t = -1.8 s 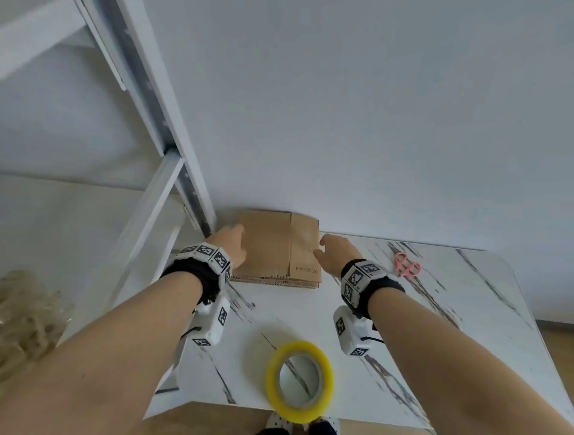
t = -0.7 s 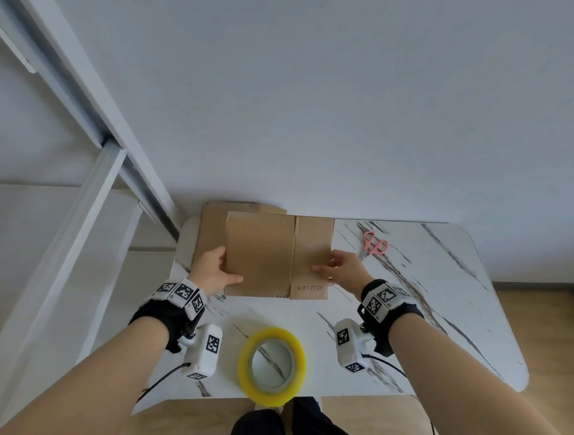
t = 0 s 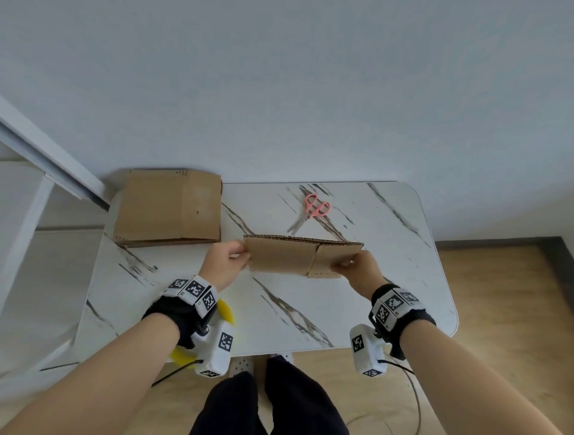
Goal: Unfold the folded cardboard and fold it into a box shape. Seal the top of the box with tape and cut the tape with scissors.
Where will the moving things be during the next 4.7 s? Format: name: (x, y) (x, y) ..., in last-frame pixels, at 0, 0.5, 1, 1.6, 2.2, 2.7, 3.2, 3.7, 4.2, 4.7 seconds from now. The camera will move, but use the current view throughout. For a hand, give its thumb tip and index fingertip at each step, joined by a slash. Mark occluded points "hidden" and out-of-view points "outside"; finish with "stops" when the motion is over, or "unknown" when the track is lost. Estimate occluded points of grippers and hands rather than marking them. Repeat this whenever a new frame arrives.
brown cardboard box: (301, 256) (297, 254) (294, 255) (291, 260) (289, 264) (287, 267) (270, 251) (265, 252) stops
yellow tape roll: (201, 332) (201, 332) (201, 332) (201, 332) (201, 332) (201, 332) (201, 332) (201, 332) (202, 329) (198, 317)
left hand: (245, 256)/(257, 253) (245, 236)/(252, 239) (255, 240)/(264, 240) (263, 248)/(262, 232) (256, 253)/(266, 249) (267, 261)/(265, 248) (250, 240)/(250, 234) (243, 249)/(247, 220) (229, 334)/(209, 328) (225, 339)/(202, 341)
right hand: (334, 265)/(335, 259) (324, 269)/(324, 253) (334, 234)/(320, 231) (317, 250)/(311, 237) (318, 260)/(309, 244) (316, 256)/(306, 243) (288, 247)/(279, 229) (272, 258)/(263, 232) stops

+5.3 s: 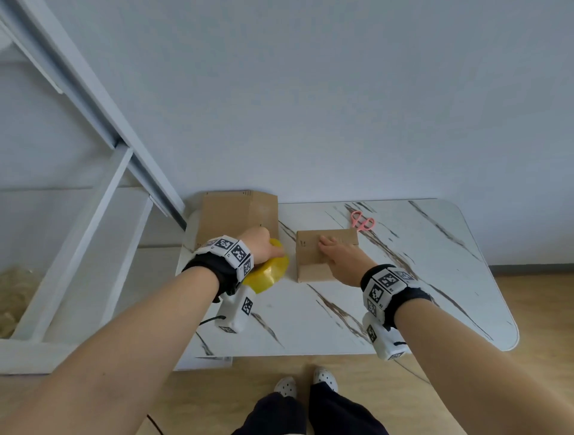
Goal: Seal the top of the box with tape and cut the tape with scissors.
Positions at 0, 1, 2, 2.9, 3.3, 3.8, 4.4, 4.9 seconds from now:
brown cardboard box: (324, 254) (341, 252) (341, 252) (341, 252) (341, 252) (352, 265) (358, 268) (355, 270)
yellow tape roll: (265, 268) (300, 238) (308, 243) (314, 228) (323, 228) (330, 224) (342, 235) (301, 256)
left hand: (282, 251)/(263, 254) (318, 193)/(304, 218) (336, 270)/(306, 250) (326, 240)/(318, 233) (329, 237)/(314, 227) (350, 223)/(324, 222) (362, 235)/(331, 233) (332, 242)/(302, 249)
right hand: (334, 258)/(316, 240) (322, 225)/(316, 219) (332, 233)/(334, 235) (351, 235)/(353, 237) (354, 228)/(356, 235) (358, 230)/(364, 238) (370, 230)/(377, 234) (377, 231)/(374, 236)

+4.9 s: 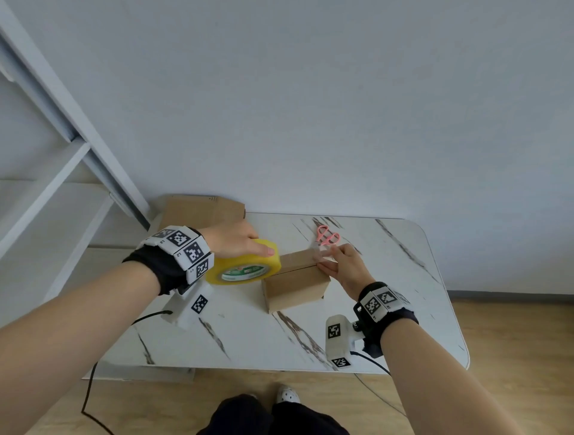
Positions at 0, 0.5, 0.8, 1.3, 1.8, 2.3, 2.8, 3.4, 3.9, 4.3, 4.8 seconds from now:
brown cardboard box: (295, 282) (295, 280) (295, 279) (293, 280) (293, 280) (294, 282) (293, 277) (293, 267) (299, 263) (291, 267) (291, 273)
yellow tape roll: (243, 264) (233, 273) (234, 277) (230, 281) (231, 287) (234, 287) (236, 278) (242, 271) (240, 273) (236, 279) (232, 279)
left hand: (275, 251)/(247, 257) (270, 266)/(235, 258) (271, 271)/(237, 259) (268, 276)/(234, 271) (270, 282)/(237, 277) (269, 282)/(234, 274) (266, 271)/(232, 270) (272, 262)/(239, 264) (255, 265)/(259, 256) (258, 267)/(260, 264) (255, 272)/(258, 264)
right hand: (332, 246)/(328, 250) (336, 244)/(331, 247) (335, 246)/(331, 249) (335, 248)/(331, 250) (332, 250)/(331, 254) (331, 260)/(331, 268) (321, 258)/(319, 264) (291, 260)/(302, 234) (266, 274)/(264, 245) (283, 249)/(284, 228) (333, 232)/(321, 226)

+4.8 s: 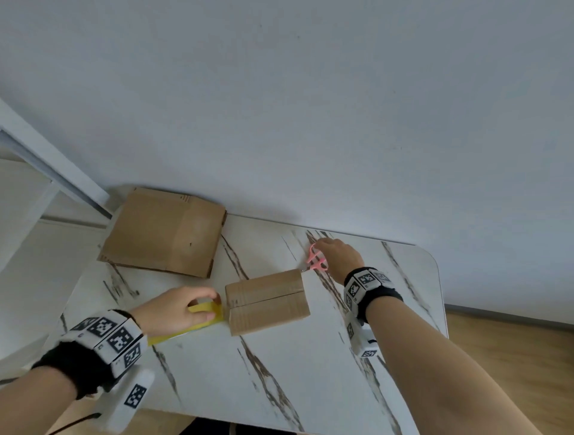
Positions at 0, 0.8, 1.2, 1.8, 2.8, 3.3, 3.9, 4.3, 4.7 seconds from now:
yellow tape roll: (187, 321) (190, 324) (178, 334) (174, 339) (162, 335) (158, 339) (161, 336) (157, 313) (139, 315)
pink-handled scissors: (315, 260) (307, 265) (325, 277) (266, 353) (206, 373) (203, 370) (206, 371) (213, 367) (227, 371)
left hand: (217, 313)/(224, 299) (218, 320)/(222, 310) (211, 325)/(215, 312) (210, 331)/(214, 315) (203, 328)/(208, 311) (199, 328)/(201, 313) (201, 331)/(201, 316) (190, 322)/(193, 314) (174, 333)/(174, 322)
right hand: (326, 260)/(313, 249) (318, 270)/(319, 263) (326, 279)/(337, 292) (257, 365)/(264, 371) (201, 372)/(215, 396) (201, 364)/(204, 390) (206, 370)/(211, 391) (217, 372)/(219, 384) (224, 366)/(229, 381)

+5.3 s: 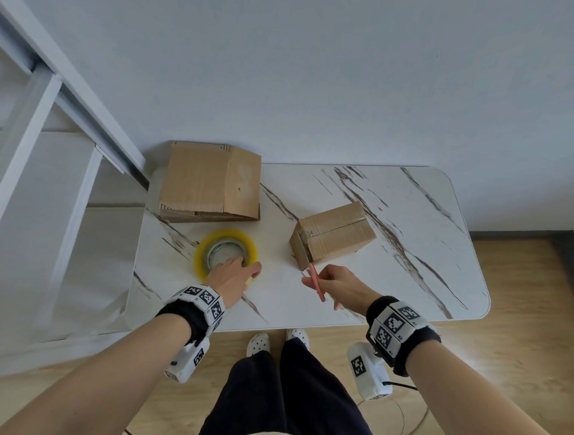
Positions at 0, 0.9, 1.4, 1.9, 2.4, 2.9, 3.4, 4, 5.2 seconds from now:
brown cardboard box: (332, 235) (332, 235) (332, 235) (332, 235) (332, 235) (332, 235) (329, 229) (327, 222) (323, 225)
pink-handled scissors: (313, 273) (305, 277) (302, 280) (303, 283) (304, 285) stops
left hand: (244, 280)/(254, 272) (244, 280)/(263, 262) (243, 281)/(253, 265) (252, 287)/(250, 285) (245, 274)/(266, 260) (260, 248)/(267, 228) (310, 238)/(300, 210) (319, 215)/(307, 184) (317, 195)/(301, 214)
right hand: (303, 275)/(319, 286) (305, 287)/(322, 280) (305, 282)/(317, 273) (310, 287)/(315, 286) (319, 289)/(317, 286) (343, 238)/(343, 240) (353, 223)/(360, 202) (344, 207)/(350, 178) (357, 189)/(348, 220)

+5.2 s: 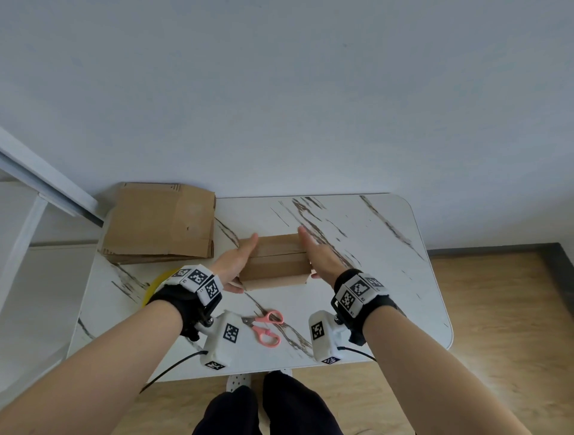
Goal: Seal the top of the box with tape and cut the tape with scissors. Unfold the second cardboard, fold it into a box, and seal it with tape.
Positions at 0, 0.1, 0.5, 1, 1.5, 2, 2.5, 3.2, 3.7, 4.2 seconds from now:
brown cardboard box: (275, 260) (275, 260) (291, 245) (340, 209) (365, 199) (368, 199) stops
brown cardboard box: (160, 221) (160, 221) (160, 221) (160, 221) (160, 221) (160, 221) (160, 221) (162, 221) (186, 219) (273, 240)
left hand: (258, 235)/(250, 251) (268, 248)/(259, 258) (254, 214)/(268, 238) (315, 177)/(326, 191) (347, 193)/(343, 189) (321, 196)/(318, 182) (181, 210)/(187, 205) (123, 233)/(110, 223) (147, 243)/(133, 228) (225, 241)/(213, 249)
right hand: (298, 226)/(298, 255) (283, 240)/(296, 256) (325, 221)/(316, 233) (383, 222)/(371, 204) (405, 190)/(395, 193) (398, 188)/(395, 182) (260, 205)/(258, 199) (195, 233)/(216, 222) (213, 235)/(228, 229) (309, 250)/(316, 246)

